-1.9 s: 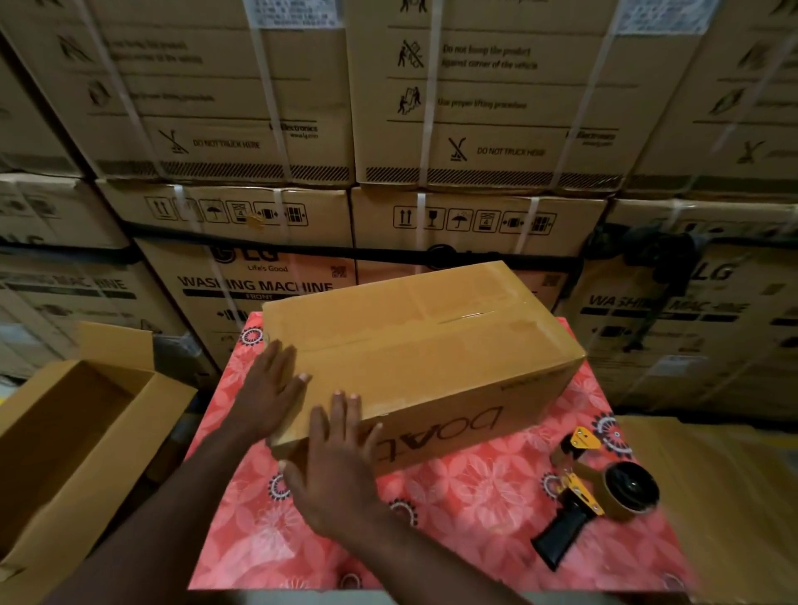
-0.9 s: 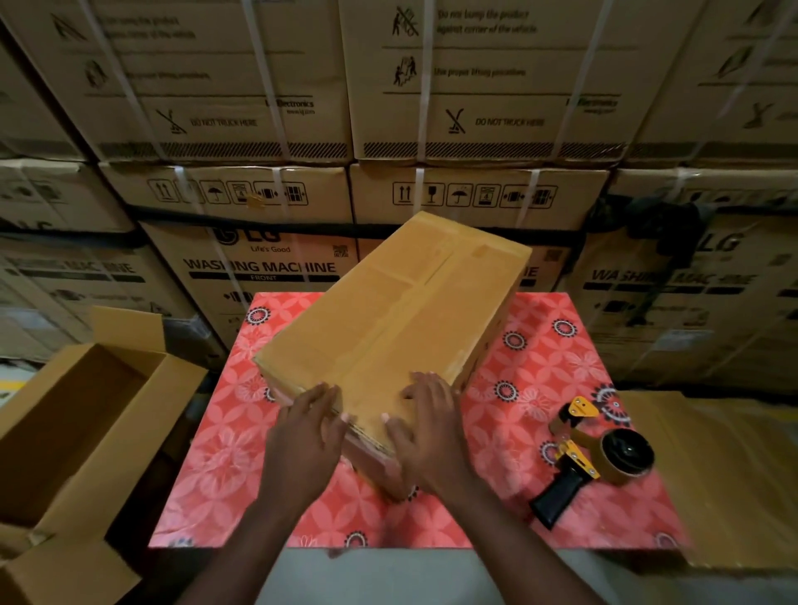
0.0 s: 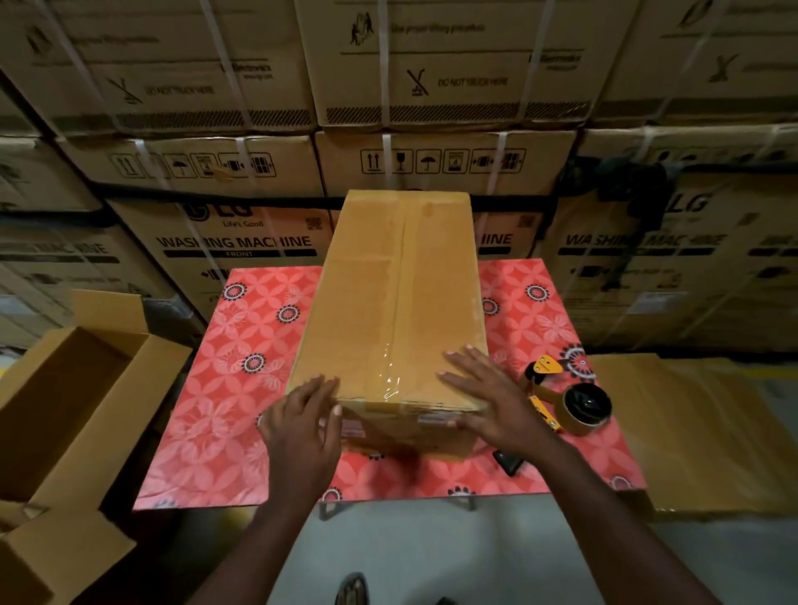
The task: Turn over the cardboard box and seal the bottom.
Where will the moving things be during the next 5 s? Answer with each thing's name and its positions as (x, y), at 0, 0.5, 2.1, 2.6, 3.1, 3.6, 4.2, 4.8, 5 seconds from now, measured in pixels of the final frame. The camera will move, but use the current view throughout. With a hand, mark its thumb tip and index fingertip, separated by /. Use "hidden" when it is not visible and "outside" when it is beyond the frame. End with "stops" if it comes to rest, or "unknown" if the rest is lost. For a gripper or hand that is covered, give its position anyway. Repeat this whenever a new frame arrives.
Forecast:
taped brown cardboard box: (397, 318) (407, 320) (389, 301) stops
black and yellow tape dispenser: (557, 405) (559, 409) hidden (366, 374) (360, 367) (360, 375) stops
left hand: (333, 411)/(335, 382) (352, 411)/(347, 393) (344, 397)/(371, 389) (306, 415)/(317, 410) (270, 404)/(279, 404) (295, 407)/(302, 412) (297, 415)/(295, 418) (304, 390)/(303, 385) (304, 396)/(301, 387)
right hand: (448, 419)/(442, 368) (507, 431)/(540, 394) unknown

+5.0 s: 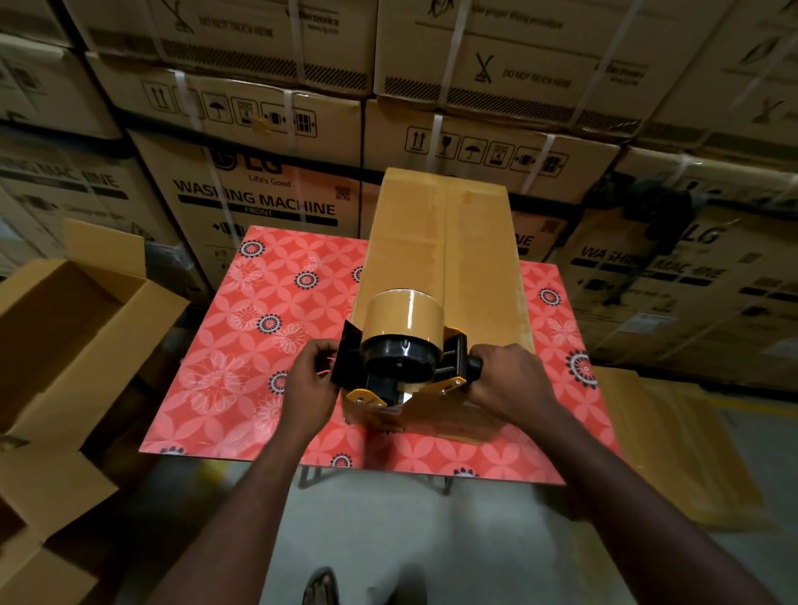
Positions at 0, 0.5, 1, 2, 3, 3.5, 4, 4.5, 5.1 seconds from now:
taped brown cardboard box: (443, 284) (444, 291) (448, 294) (456, 304) (463, 308) (465, 307) (467, 306) (467, 307) (457, 306)
black and yellow tape dispenser: (401, 353) (480, 362) (473, 362) (556, 375) (593, 382) (539, 444) (603, 404) (581, 408) (581, 408)
left hand: (342, 361)/(342, 351) (337, 358)/(345, 345) (403, 397)/(405, 367) (505, 431)/(506, 386) (518, 434)/(512, 374) stops
right hand: (461, 376)/(479, 375) (516, 391)/(535, 397) (517, 393)/(535, 393) (598, 406)/(614, 408) (628, 418)/(644, 418) (592, 461)/(601, 453) (568, 432)/(576, 441) (543, 398)/(526, 388) (519, 408)/(524, 377)

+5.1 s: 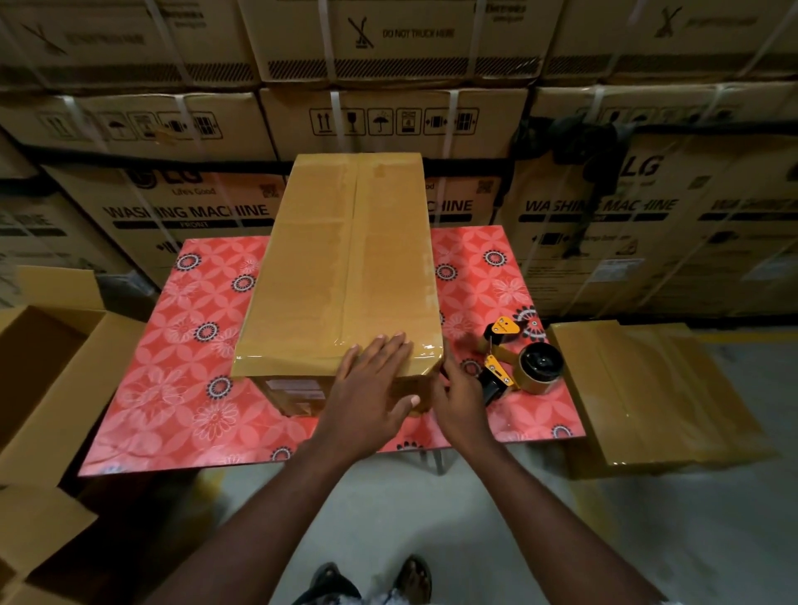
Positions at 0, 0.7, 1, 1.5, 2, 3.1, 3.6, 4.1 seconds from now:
left hand: (418, 394)/(408, 338) (399, 368)/(404, 343) (404, 369)/(407, 343) (403, 372)/(404, 343) (375, 360)/(380, 344) (332, 369)/(339, 349) (315, 368)/(323, 350) (279, 377)/(288, 351)
right hand: (431, 370)/(437, 338) (429, 356)/(420, 331) (428, 372)/(421, 330) (417, 364)/(419, 330) (407, 364)/(405, 333) (369, 365)/(365, 348) (351, 371)/(345, 349) (316, 370)/(314, 346)

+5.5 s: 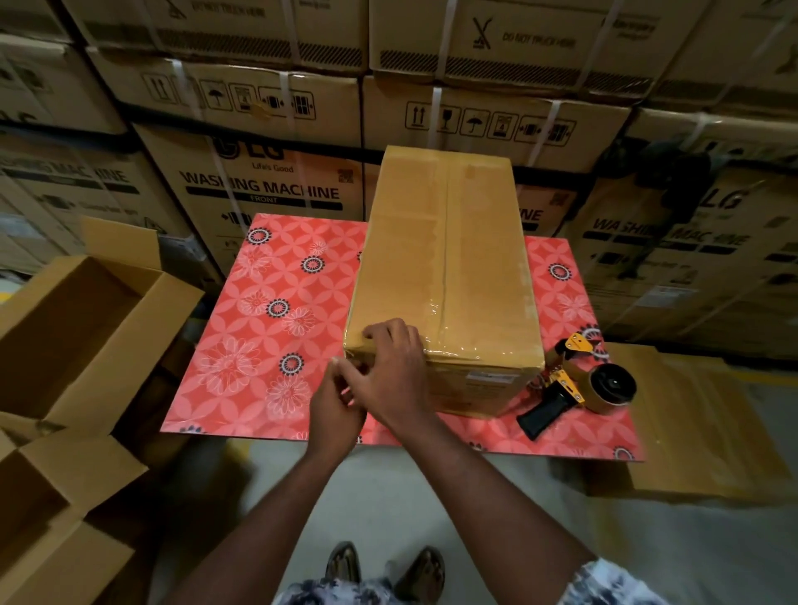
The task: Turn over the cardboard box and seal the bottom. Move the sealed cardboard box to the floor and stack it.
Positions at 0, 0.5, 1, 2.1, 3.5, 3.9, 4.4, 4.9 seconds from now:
taped brown cardboard box: (445, 272) (445, 273) (446, 273) (439, 273) (445, 272) (451, 288) (485, 306) (579, 379)
left hand: (362, 393)/(359, 366) (336, 346)/(334, 337) (347, 362)/(352, 346) (364, 323)/(355, 305) (387, 238)/(397, 246) (388, 250)/(394, 256) (413, 252)/(416, 273) (495, 318)/(485, 337)
right hand: (342, 355)/(366, 337) (352, 357)/(368, 334) (356, 366)/(368, 337) (503, 335)/(542, 325) (495, 249)/(494, 253) (502, 251)/(499, 257) (554, 265)/(540, 270) (680, 327)/(643, 329)

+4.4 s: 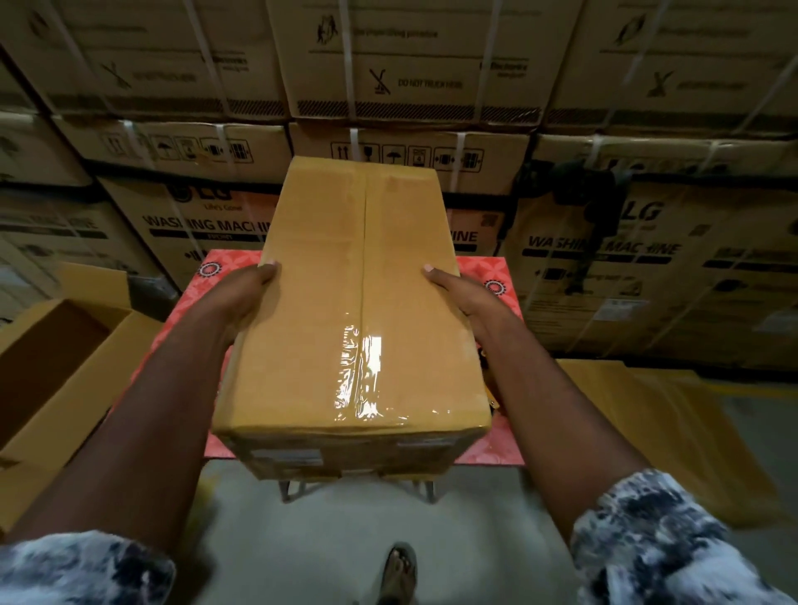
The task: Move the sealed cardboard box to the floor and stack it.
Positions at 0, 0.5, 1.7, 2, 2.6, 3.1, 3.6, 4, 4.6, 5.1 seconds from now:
taped brown cardboard box: (359, 312) (423, 368) outside (770, 387) (747, 381) (713, 395) (674, 404) (660, 402) (650, 398) (647, 403)
left hand: (280, 264)/(286, 283) (324, 313)/(331, 335) (760, 369)/(729, 377) (722, 353)/(723, 363) (696, 363)/(689, 362) (663, 396)/(665, 392) (628, 405)/(628, 406) (621, 407)/(628, 405) (618, 407)/(619, 409) (620, 407)/(599, 404)
right hand: (423, 271)/(419, 278) (499, 314)/(499, 324) outside outside outside (767, 391)/(758, 387) (726, 406)/(720, 400) (707, 407)/(702, 401) (698, 409)/(693, 402) (692, 414)/(692, 409)

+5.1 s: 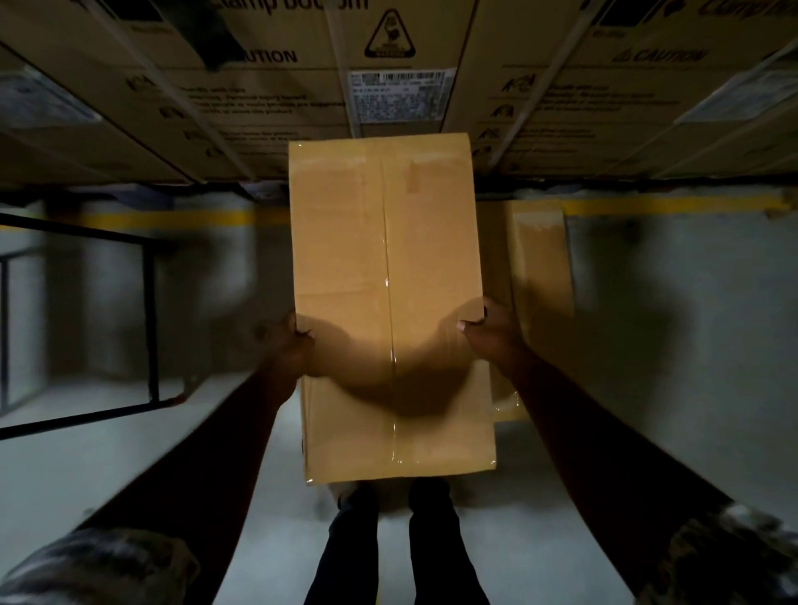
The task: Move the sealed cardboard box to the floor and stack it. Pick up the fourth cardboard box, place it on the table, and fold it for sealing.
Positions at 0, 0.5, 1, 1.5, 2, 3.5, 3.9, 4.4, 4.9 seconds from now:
left hand: (313, 334)/(304, 316) (298, 378)/(301, 352) (220, 540)/(227, 490) outside outside outside outside outside outside
right hand: (457, 324)/(474, 306) (448, 342)/(466, 320) (314, 489)/(345, 433) outside outside outside outside outside outside

